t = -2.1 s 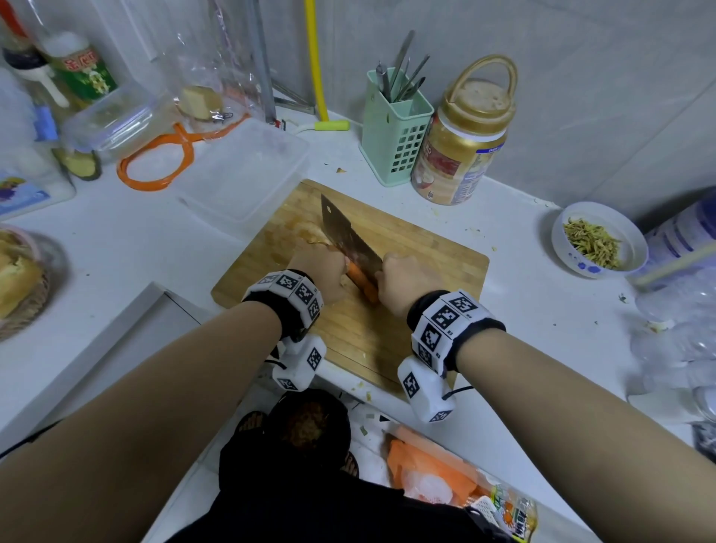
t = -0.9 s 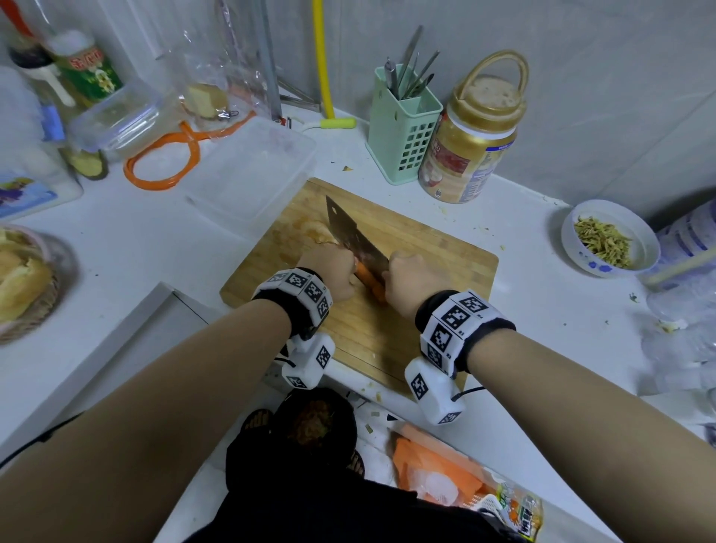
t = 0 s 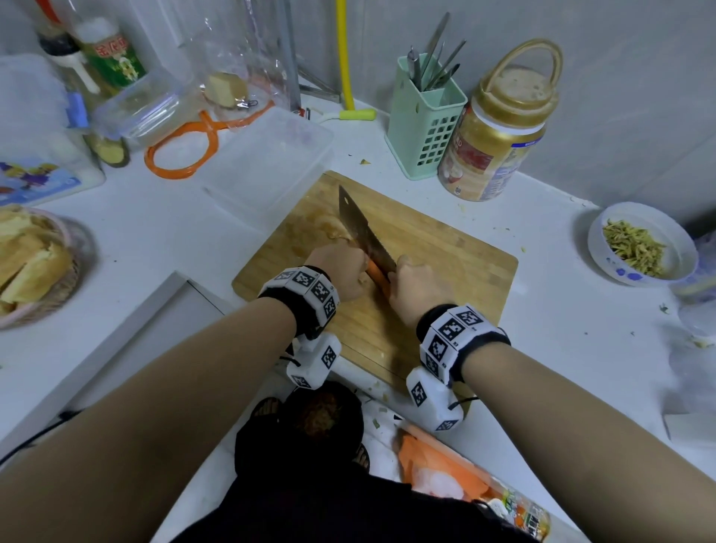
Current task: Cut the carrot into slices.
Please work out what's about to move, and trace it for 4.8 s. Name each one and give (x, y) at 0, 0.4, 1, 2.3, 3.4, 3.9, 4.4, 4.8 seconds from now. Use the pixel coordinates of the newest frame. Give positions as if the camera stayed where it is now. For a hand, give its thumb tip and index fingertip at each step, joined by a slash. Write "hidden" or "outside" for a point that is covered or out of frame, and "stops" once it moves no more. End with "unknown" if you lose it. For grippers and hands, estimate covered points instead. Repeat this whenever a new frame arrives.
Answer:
steel cleaver: (366, 234) (367, 231) (387, 250) (381, 247) (401, 256) (403, 257) (412, 254) (416, 222)
carrot: (374, 272) (374, 271) (377, 277) (371, 277) (357, 255) (356, 264) (359, 275) (360, 274)
left hand: (353, 273)/(347, 277) (351, 275)/(348, 277) (352, 274)/(350, 276) (346, 286)/(342, 290) (348, 267)/(339, 274) (362, 279)/(344, 257) (343, 278)/(351, 265) (360, 275)/(363, 259)
right hand: (391, 275)/(397, 274) (392, 267)/(399, 273) (414, 284)/(421, 291) (406, 285)/(415, 282) (419, 290)/(428, 294) (419, 286)/(427, 295) (429, 286)/(433, 297) (432, 256)/(438, 267)

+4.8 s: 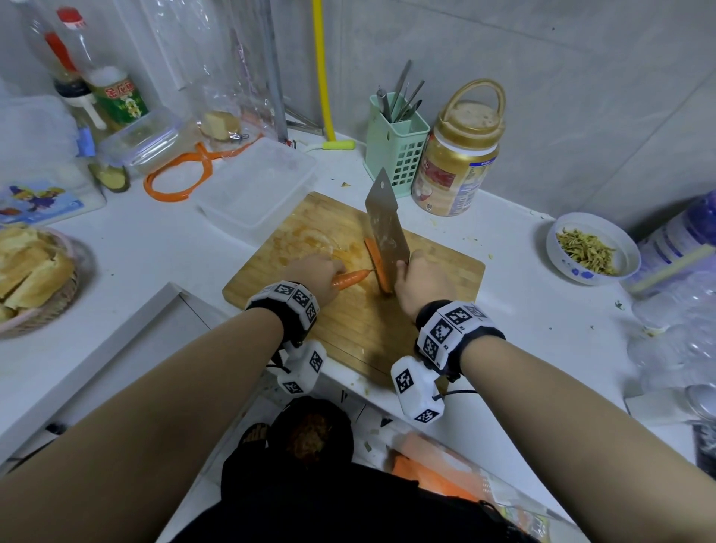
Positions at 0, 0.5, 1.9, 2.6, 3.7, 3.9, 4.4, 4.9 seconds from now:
steel cleaver: (387, 227) (364, 237) (359, 239) (356, 236) (411, 236) (414, 233) (402, 228) (386, 228)
left hand: (341, 281)/(344, 267) (349, 277)/(353, 270) (347, 276)/(361, 272) (348, 277)/(361, 272) (377, 263)/(375, 263) (378, 257)/(372, 261) (324, 251)/(315, 264) (330, 256)/(331, 254)
right hand: (402, 257)/(410, 268) (386, 272)/(393, 273) (382, 276)/(387, 273) (378, 278)/(382, 276) (421, 268)/(426, 279) (423, 265)/(428, 278) (410, 259)/(416, 272) (397, 259)/(402, 272)

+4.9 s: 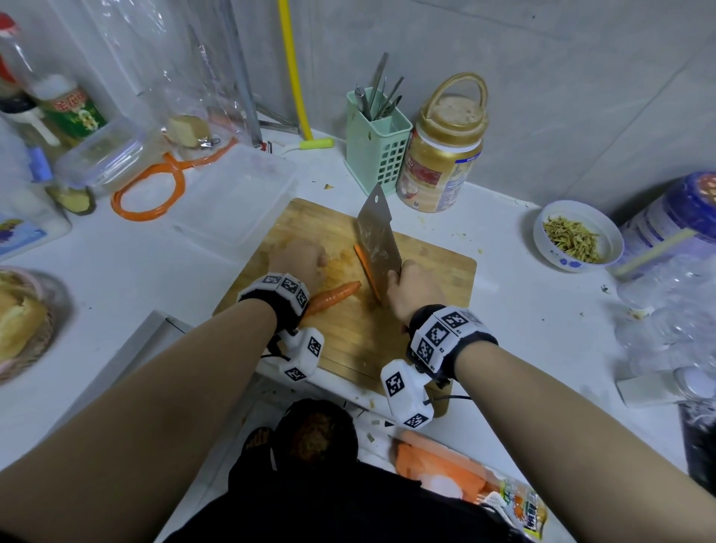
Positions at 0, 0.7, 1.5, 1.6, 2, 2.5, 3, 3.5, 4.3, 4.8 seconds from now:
steel cleaver: (378, 238) (366, 251) (379, 243) (378, 246) (366, 250) (377, 248) (363, 245) (361, 243) (354, 238) (355, 236)
carrot: (331, 298) (347, 287) (350, 288) (339, 273) (334, 272) (334, 271) (350, 283) stops
left hand: (322, 269)/(322, 266) (351, 292)/(348, 286) (359, 298)/(373, 289) (351, 289)/(366, 284) (339, 295)/(346, 288) (329, 281)/(319, 239) (342, 281)/(343, 249) (338, 282)/(344, 262) (333, 276)/(345, 267) (336, 280)/(344, 269)
right hand: (391, 269)/(397, 281) (379, 283)/(389, 289) (391, 276)/(400, 286) (388, 278)/(397, 287) (377, 282)/(388, 289) (388, 280)/(394, 288) (371, 277)/(380, 287) (367, 276)/(375, 287) (360, 272)/(370, 278) (362, 272)/(371, 280)

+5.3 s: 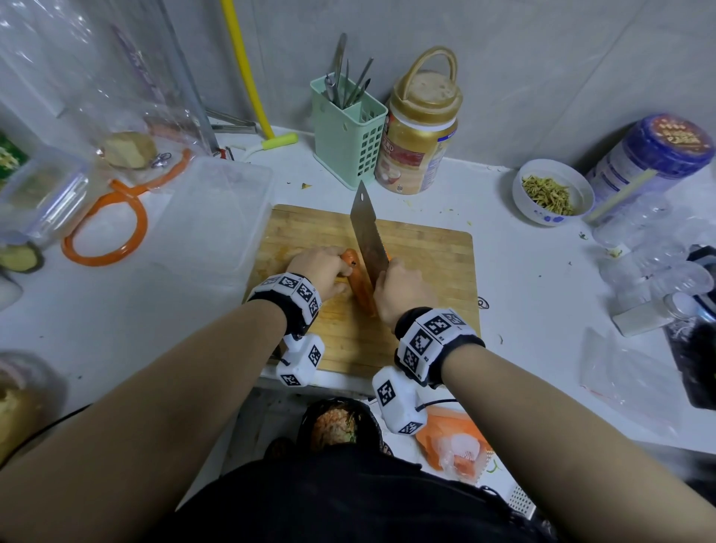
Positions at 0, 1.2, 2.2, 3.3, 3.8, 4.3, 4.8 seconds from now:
steel cleaver: (369, 234) (361, 240) (358, 241) (352, 230) (352, 228) stops
right hand: (385, 271)/(392, 276) (378, 273)/(388, 276) (379, 283)/(383, 282) (373, 270)/(375, 270) (370, 270)/(374, 262) (370, 268)/(375, 271) (363, 264)/(371, 258)

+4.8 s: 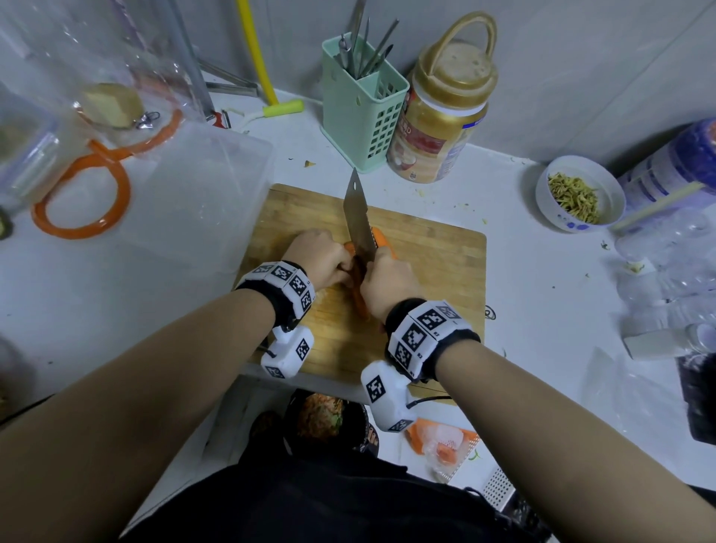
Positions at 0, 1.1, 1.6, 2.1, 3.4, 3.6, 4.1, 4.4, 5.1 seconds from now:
steel cleaver: (360, 218) (343, 205) (355, 218) (366, 232) (363, 232) (362, 232) (361, 236) (363, 242) (371, 255)
carrot: (357, 281) (344, 267) (360, 282) (362, 283) (357, 277) (357, 276) (356, 278) (360, 281) (360, 285)
left hand: (352, 277)/(346, 269) (331, 261)/(328, 261) (355, 272)/(348, 266) (359, 291)/(350, 268) (360, 287)/(343, 267) (360, 287)/(346, 268) (364, 291)/(346, 269) (369, 294)/(343, 274) (367, 294)/(342, 277)
right hand: (367, 266)/(375, 258) (352, 261)/(358, 247) (371, 267)/(374, 248) (383, 273)/(381, 265) (372, 284)/(377, 277) (372, 286)/(376, 278) (372, 287)/(377, 280) (379, 295)/(382, 284) (388, 301)/(393, 292)

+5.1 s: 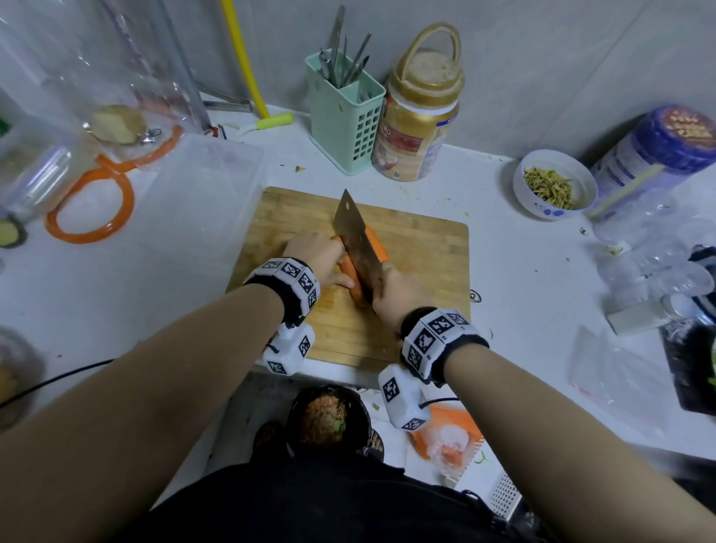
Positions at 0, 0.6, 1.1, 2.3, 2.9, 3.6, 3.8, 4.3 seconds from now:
steel cleaver: (357, 242) (356, 223) (355, 226) (363, 235) (335, 235) (323, 235) (322, 231) (334, 222)
carrot: (349, 272) (348, 272) (352, 273) (315, 251) (317, 260) stops
left hand: (356, 280)/(331, 265) (340, 270)/(341, 253) (320, 254)/(333, 240) (307, 265)/(295, 270) (319, 264)/(310, 271) stops
right hand: (374, 283)/(380, 276) (371, 260)/(373, 258) (371, 262)/(376, 260) (381, 265)/(381, 267) (358, 268)/(360, 261) (345, 267)/(349, 267) (344, 264)/(348, 265) (356, 256)/(358, 251)

